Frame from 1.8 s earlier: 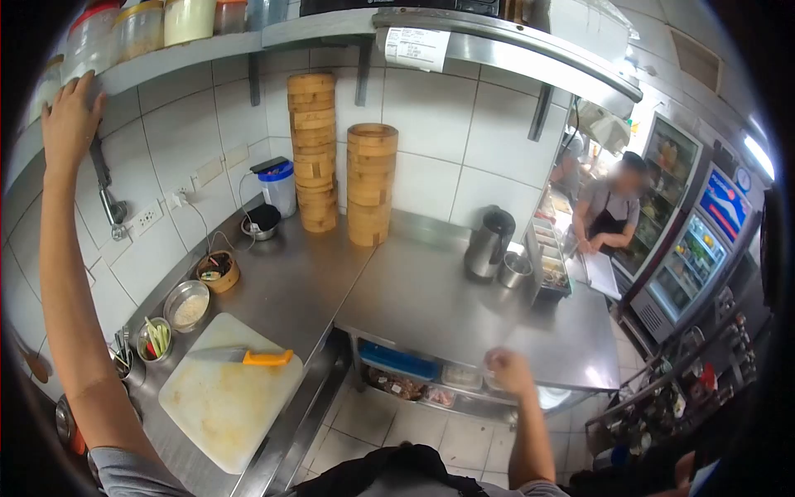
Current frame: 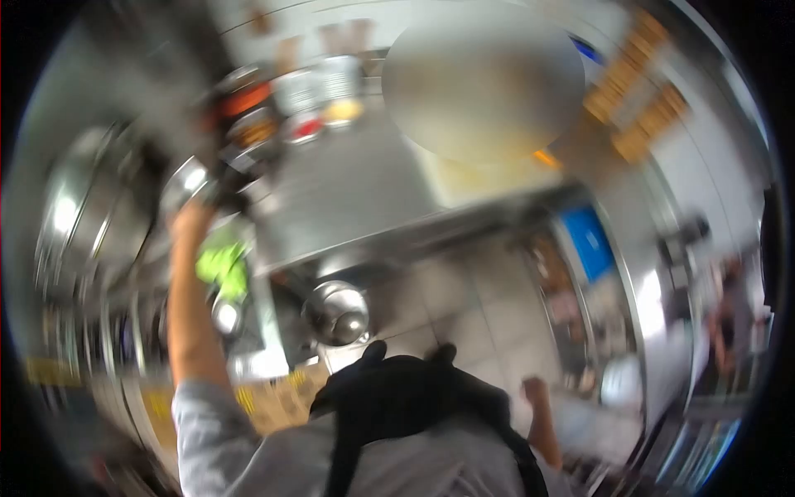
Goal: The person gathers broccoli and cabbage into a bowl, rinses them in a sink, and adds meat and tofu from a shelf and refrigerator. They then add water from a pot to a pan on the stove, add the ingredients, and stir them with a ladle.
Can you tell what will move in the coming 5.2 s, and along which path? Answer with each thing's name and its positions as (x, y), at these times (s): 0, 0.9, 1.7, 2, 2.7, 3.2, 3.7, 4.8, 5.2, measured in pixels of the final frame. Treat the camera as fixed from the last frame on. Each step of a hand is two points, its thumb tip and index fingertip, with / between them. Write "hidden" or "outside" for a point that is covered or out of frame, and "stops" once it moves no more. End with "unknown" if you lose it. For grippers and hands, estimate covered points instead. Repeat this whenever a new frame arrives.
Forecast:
steel mixing bowl: (189, 186) (175, 269) (583, 493) (604, 480) (622, 460) (611, 466) (569, 492) outside outside
left hand: (208, 205)/(200, 199) (109, 272)/(108, 246) outside (616, 461)/(615, 459) (639, 445)/(633, 446) (628, 453)/(624, 453) (587, 487)/(582, 485) outside outside
right hand: (521, 385)/(522, 383) (487, 406)/(487, 409) outside outside outside outside outside outside outside/(430, 494)

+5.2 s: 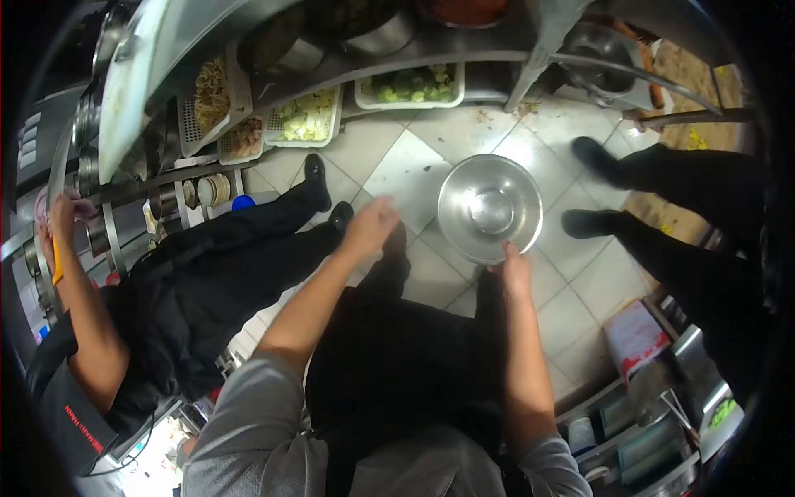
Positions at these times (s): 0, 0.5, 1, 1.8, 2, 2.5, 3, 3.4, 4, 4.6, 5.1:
steel mixing bowl: (491, 209) (465, 212) (476, 201) (483, 193) (481, 191) (474, 189) (477, 182) (473, 180) (478, 181) (483, 173) (481, 181)
white basket of broccoli: (410, 84) (415, 82) (413, 83) (422, 100) stops
single broccoli floret: hidden hidden hidden hidden (420, 93) (475, 180) (473, 163) (468, 163) (474, 163) hidden hidden
handful of broccoli florets: hidden hidden hidden hidden hidden hidden hidden hidden (400, 74) (486, 168) (480, 178)
left hand: (398, 210)/(390, 198) (413, 87)/(399, 66) (436, 114)/(434, 108) (414, 78)/(406, 59) (429, 103)/(418, 86) (413, 92)/(401, 75) (406, 62)/(396, 44) (399, 65)/(391, 49) (411, 72)/(403, 57) (399, 169)/(398, 153) (312, 133)/(294, 124)
right hand: (507, 238)/(502, 233) (481, 232)/(477, 233) (490, 220)/(487, 221) (497, 210)/(493, 213) (495, 209)/(490, 211) (490, 207)/(487, 210) (493, 199)/(488, 203) (488, 195)/(484, 201) (492, 198)/(487, 203) (498, 194)/(492, 196) (490, 199)/(487, 203)

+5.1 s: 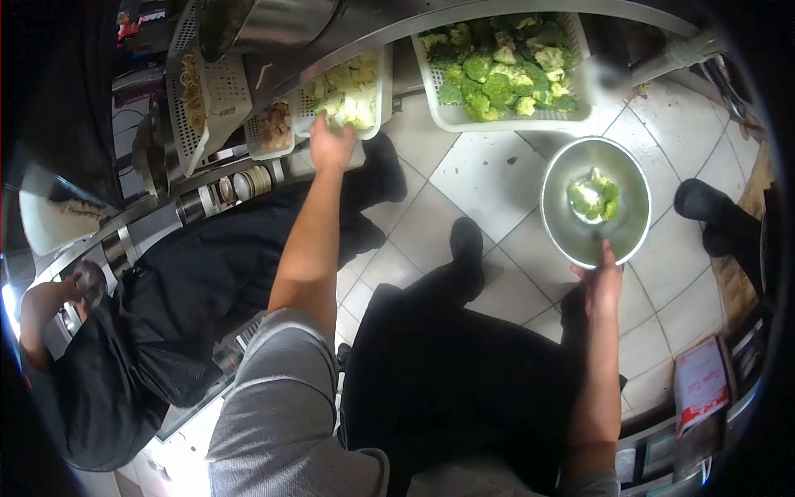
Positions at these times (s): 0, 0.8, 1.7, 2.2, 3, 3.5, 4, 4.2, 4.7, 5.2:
steel mixing bowl: (595, 203) (595, 198) (590, 203) (617, 253) hidden hidden hidden hidden hidden hidden
handful of broccoli florets: (594, 198) (591, 188) (593, 196) (623, 246) hidden hidden hidden hidden hidden hidden
handful of chopped cabbage: (338, 109) (332, 97) (322, 98) (567, 290) hidden hidden hidden hidden hidden hidden
left hand: (351, 122)/(324, 111) (336, 102)/(323, 96) (329, 100)/(322, 95) (554, 312)/(569, 258) unknown
right hand: (607, 236)/(598, 233) (605, 239)/(599, 233) (610, 246)/(607, 243) (634, 306)/(618, 290) unknown

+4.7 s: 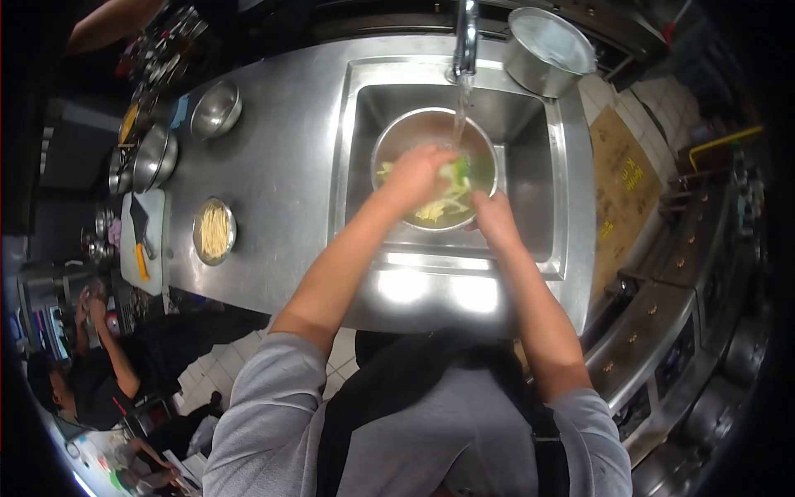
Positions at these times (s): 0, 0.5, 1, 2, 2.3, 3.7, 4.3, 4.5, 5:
steel mixing bowl: (435, 168) (449, 171) (458, 173) (447, 172) (454, 173) (533, 150) (540, 136) (593, 99) (556, 178)
handful of chopped cabbage: (435, 196) (456, 188) (463, 188) (449, 173) (444, 175) (543, 146) (555, 130) (608, 87) (567, 188)
left hand: (444, 170)/(446, 142) (450, 183)/(460, 144) (441, 178)/(445, 147) (483, 180)/(470, 155) (490, 164)/(483, 145) (569, 175)/(514, 117) (578, 153)/(522, 104) (641, 130)/(558, 47) (580, 212)/(546, 148)
right hand: (477, 188)/(466, 186) (489, 194)/(478, 195) (488, 202)/(477, 200) (482, 195)/(469, 194) (486, 196)/(473, 197) (565, 179)/(573, 172) (578, 169)/(603, 148) (641, 157)/(670, 129) (587, 211)/(572, 209)

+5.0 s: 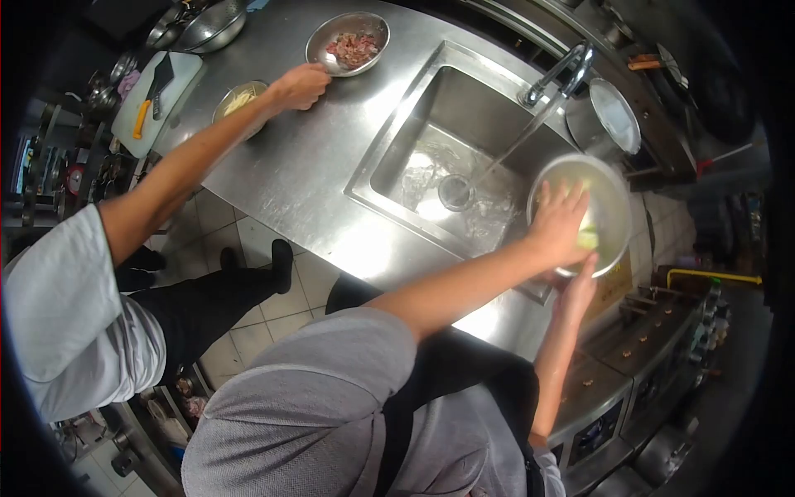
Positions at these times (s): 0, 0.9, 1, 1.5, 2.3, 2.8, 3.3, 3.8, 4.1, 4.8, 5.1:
steel mixing bowl: (579, 215) (598, 290) (599, 294) (480, 207) (190, 394) (130, 385) (101, 382) (79, 363) (71, 342) (77, 290) (93, 271)
handful of chopped cabbage: (584, 226) (586, 290) (587, 294) (468, 227) (196, 395) (133, 385) (104, 383) (81, 365) (73, 344) (78, 291) (93, 272)
chrome gooseneck faucet: (562, 72) (550, 51) (553, 53) (570, 67) (570, 67) hidden hidden hidden hidden hidden hidden
left hand: (588, 249)/(583, 187) (532, 111)/(545, 104) (532, 111)/(547, 106) (422, 230)/(413, 205) (201, 418)/(209, 415) (141, 405)/(146, 403) (112, 400)/(116, 397) (85, 382)/(89, 378) (75, 359)/(80, 357) (74, 307)/(77, 306) (86, 286)/(90, 286)
right hand: (593, 252)/(578, 248) (604, 330)/(584, 316) (604, 334)/(584, 320) (542, 231)/(524, 226) (238, 313)/(243, 302) (217, 278)/(223, 272) (98, 364)/(98, 359) (60, 341)/(60, 335) (70, 296)/(72, 291) (91, 199)/(92, 192) (104, 189)/(106, 185)

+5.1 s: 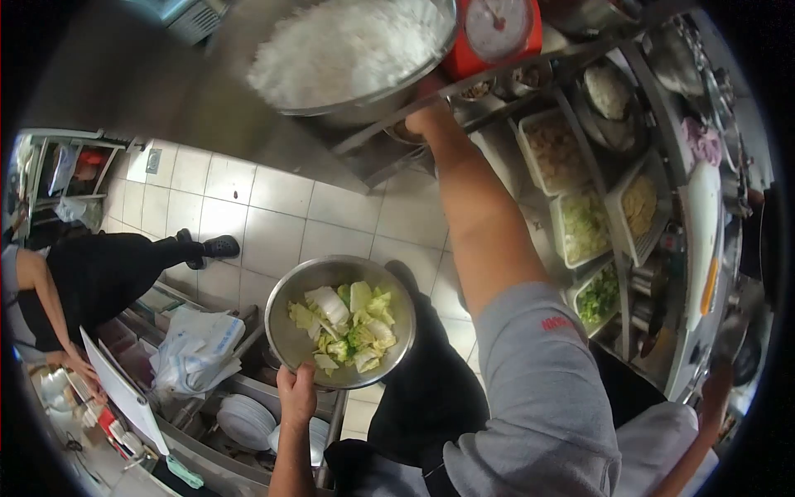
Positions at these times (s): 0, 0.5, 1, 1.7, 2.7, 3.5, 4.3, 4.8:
steel mixing bowl: (340, 322) (369, 272) (407, 253) (420, 263) (247, 306) (140, 203) (126, 78) (129, 76)
handful of chopped cabbage: (344, 328) (372, 279) (411, 268) (414, 280) (261, 312) (144, 209) (123, 90) (124, 88)
handful of round white food pieces: (414, 126) (412, 130) (412, 208) (416, 246) (232, 291) (135, 198) (134, 60) (141, 56)
left hand: (306, 358)/(313, 354) (335, 307)/(340, 303) (372, 282)/(378, 278) (378, 298)/(384, 293) (243, 357)/(253, 348) (126, 240)/(138, 236) (96, 110)/(109, 110) (103, 95)/(113, 101)
right hand: (410, 108)/(410, 99) (404, 109)/(403, 103) (406, 215)/(399, 188) (420, 254)/(416, 230) (530, 333)/(540, 334) (231, 229)/(250, 232) outside outside

